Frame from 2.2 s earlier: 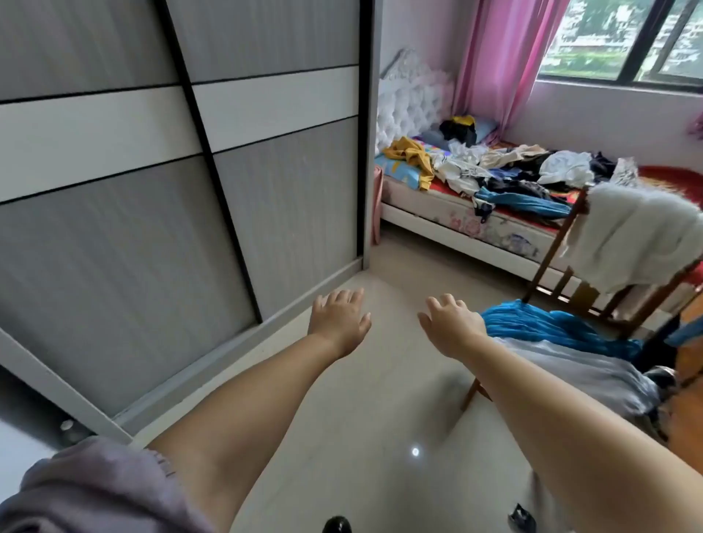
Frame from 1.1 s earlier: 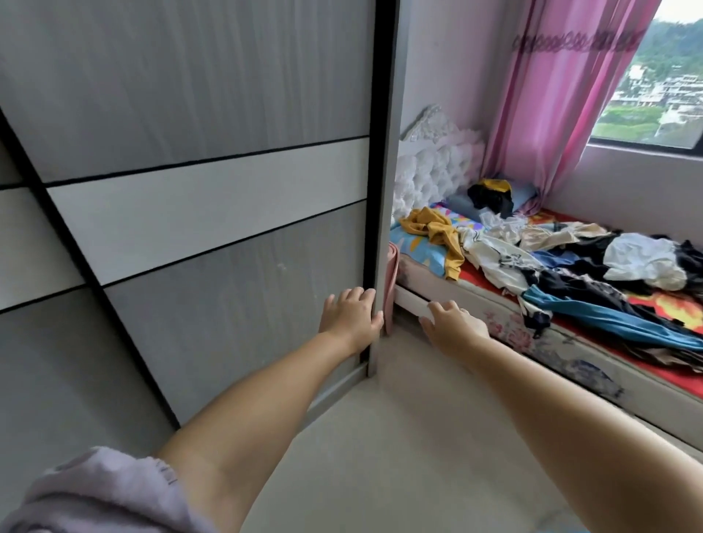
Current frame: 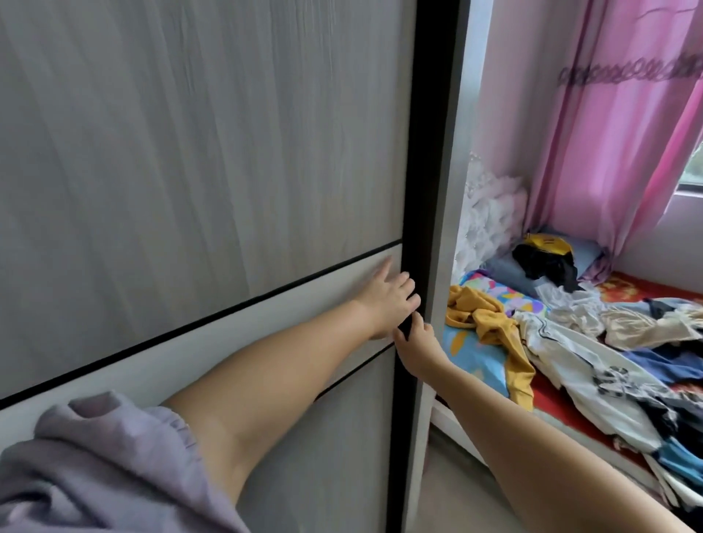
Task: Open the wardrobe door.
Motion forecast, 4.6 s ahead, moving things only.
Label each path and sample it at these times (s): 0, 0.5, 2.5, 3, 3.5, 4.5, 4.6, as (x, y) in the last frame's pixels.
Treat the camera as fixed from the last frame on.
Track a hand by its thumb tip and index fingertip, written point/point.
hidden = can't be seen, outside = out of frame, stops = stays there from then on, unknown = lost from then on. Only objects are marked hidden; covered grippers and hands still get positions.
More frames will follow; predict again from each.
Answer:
left hand: (398, 306)/(418, 288) (392, 299)/(400, 284) outside outside outside outside outside
right hand: (396, 327)/(409, 316) (395, 318)/(394, 313) outside outside outside outside outside

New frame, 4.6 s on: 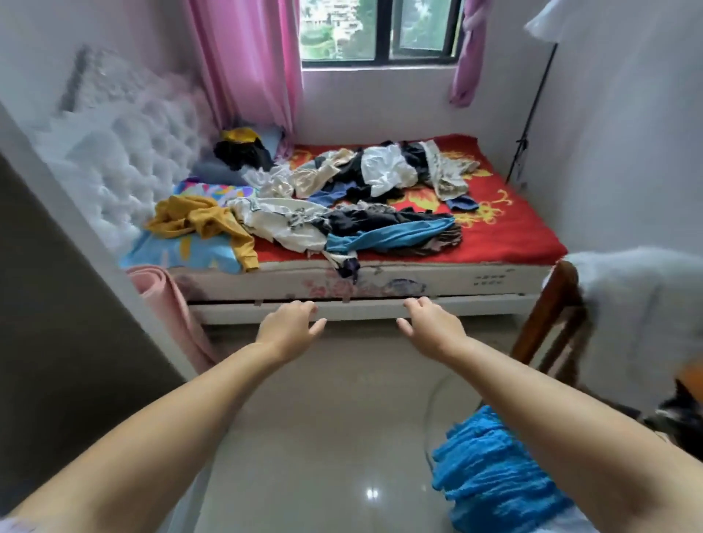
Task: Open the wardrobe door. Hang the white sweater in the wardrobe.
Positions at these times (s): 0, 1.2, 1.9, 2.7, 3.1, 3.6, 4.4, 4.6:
fluffy white sweater: (639, 324) (650, 292) (698, 266) (500, 159) (493, 154) (509, 132) outside outside
left hand: (324, 316)/(315, 308) (604, 357)/(648, 363) (694, 285)/(680, 286) (506, 150)/(526, 143) (482, 154)/(468, 180) (417, 163)/(414, 174) outside outside
right hand: (397, 315)/(405, 304) (660, 399)/(658, 416) outside (510, 144)/(505, 147) (486, 164)/(488, 160) (417, 174)/(423, 188) (80, 220)/(63, 219) (2, 220)/(4, 226)

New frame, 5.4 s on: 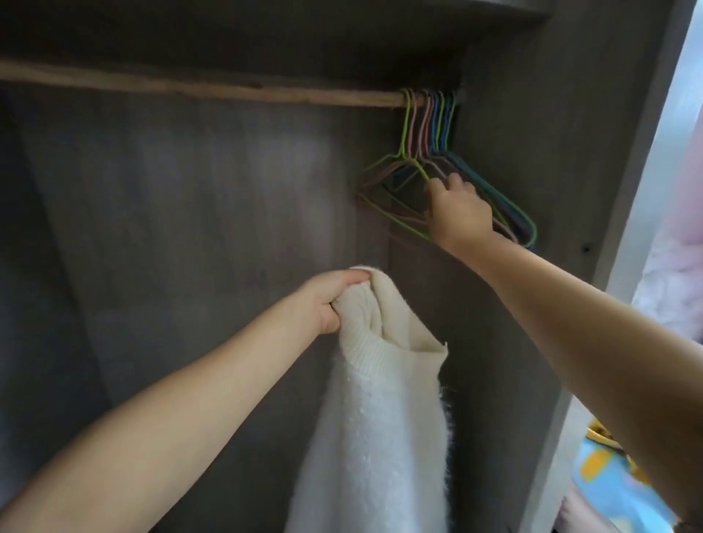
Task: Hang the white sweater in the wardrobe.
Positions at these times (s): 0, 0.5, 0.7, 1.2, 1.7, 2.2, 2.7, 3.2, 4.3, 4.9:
fluffy white sweater: (379, 423) (338, 393) (330, 397) (331, 418) (305, 512) outside outside outside outside (281, 488)
lime green hanger: (406, 196) (409, 195) (406, 195) (366, 220) (364, 280) (135, 403) (219, 461) (315, 490) (332, 426) (210, 346)
left hand: (371, 283)/(375, 291) (343, 272)/(345, 277) (337, 273)/(338, 278) (325, 295)/(327, 301) (305, 380)/(310, 397) (255, 339)/(249, 363) (260, 329)/(254, 356) (323, 375)/(319, 375) (287, 364)/(296, 366) (273, 403)/(256, 366)
right hand: (435, 215)/(432, 189) (450, 193)/(444, 170) (449, 186)/(439, 168) (394, 229)/(396, 228) (431, 268)/(427, 305) (292, 382)/(295, 435) (333, 429)/(317, 472) (365, 454)/(347, 479) (337, 404)/(325, 409) (248, 305)/(233, 309)

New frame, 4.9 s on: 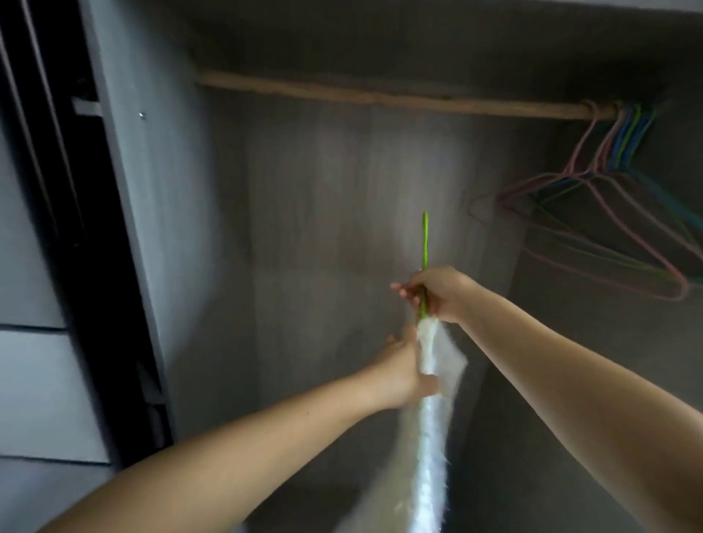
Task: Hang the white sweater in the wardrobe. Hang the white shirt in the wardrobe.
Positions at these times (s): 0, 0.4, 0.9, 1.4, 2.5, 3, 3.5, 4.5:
fluffy white sweater: (423, 445) (318, 342) (236, 275) (224, 284) (234, 300) stops
lime green hanger: (425, 313) (317, 218) (217, 124) (212, 145) hidden hidden hidden hidden
left hand: (433, 373)/(417, 340) (306, 253)/(306, 246) (208, 124)/(206, 125) (185, 167)/(186, 156) (400, 393)/(393, 376) outside unknown
right hand: (410, 288)/(403, 289) (301, 213)/(312, 229) (201, 111)/(197, 122) (197, 140)/(203, 146) (468, 415)/(467, 389) outside unknown

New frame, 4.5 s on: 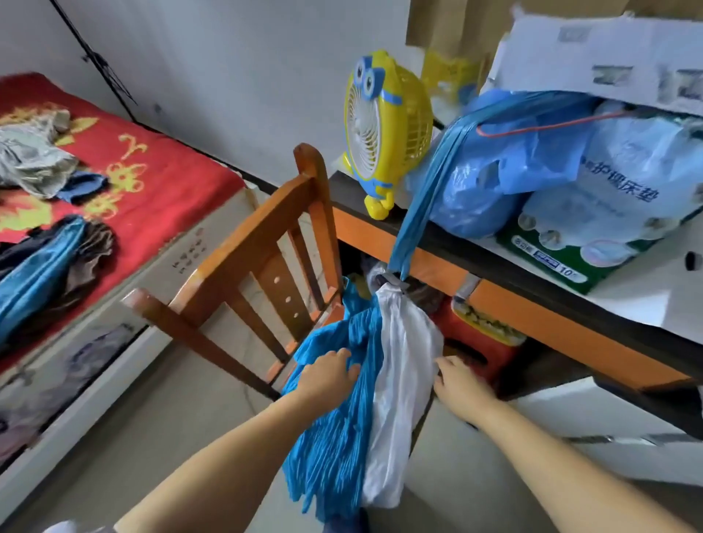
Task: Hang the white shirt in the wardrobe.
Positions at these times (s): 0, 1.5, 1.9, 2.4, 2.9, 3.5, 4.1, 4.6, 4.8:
thin white shirt: (401, 390) (377, 358) (315, 390) hidden hidden hidden hidden hidden hidden
left hand: (358, 361)/(349, 358) (334, 314)/(346, 308) (266, 366)/(282, 356) outside unknown
right hand: (435, 372)/(433, 356) (381, 284)/(383, 292) (274, 237)/(254, 253) unknown

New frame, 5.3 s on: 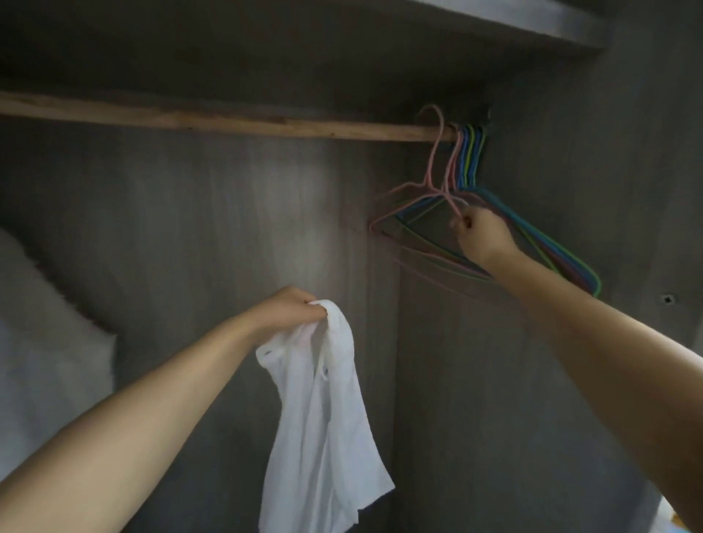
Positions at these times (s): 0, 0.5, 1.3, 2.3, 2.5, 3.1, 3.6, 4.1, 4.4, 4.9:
thin white shirt: (319, 423) (310, 458) (347, 477) (262, 508) (281, 515) (321, 498) (306, 494) (313, 489) (335, 471) (224, 357)
pink hanger: (431, 233) (461, 411) (415, 464) (317, 452) (312, 410) (340, 392) (323, 402) (324, 377) (324, 352) (132, 214)
left hand: (321, 313)/(311, 320) (314, 335)/(309, 340) (381, 373)/(364, 375) (278, 373)/(260, 390) (264, 358)/(243, 373) (309, 342)/(283, 358) (293, 359)/(262, 374) (293, 349)/(279, 369) (263, 326)/(256, 341) (111, 242)/(133, 228)
right hand: (459, 220)/(456, 226) (449, 337)/(434, 356) (385, 397)/(366, 390) (400, 411)/(401, 430) (396, 427)/(408, 430) (452, 393)/(449, 389) (460, 372)/(450, 369) (393, 358)/(382, 340) (367, 316)/(380, 337) (144, 187)/(138, 206)

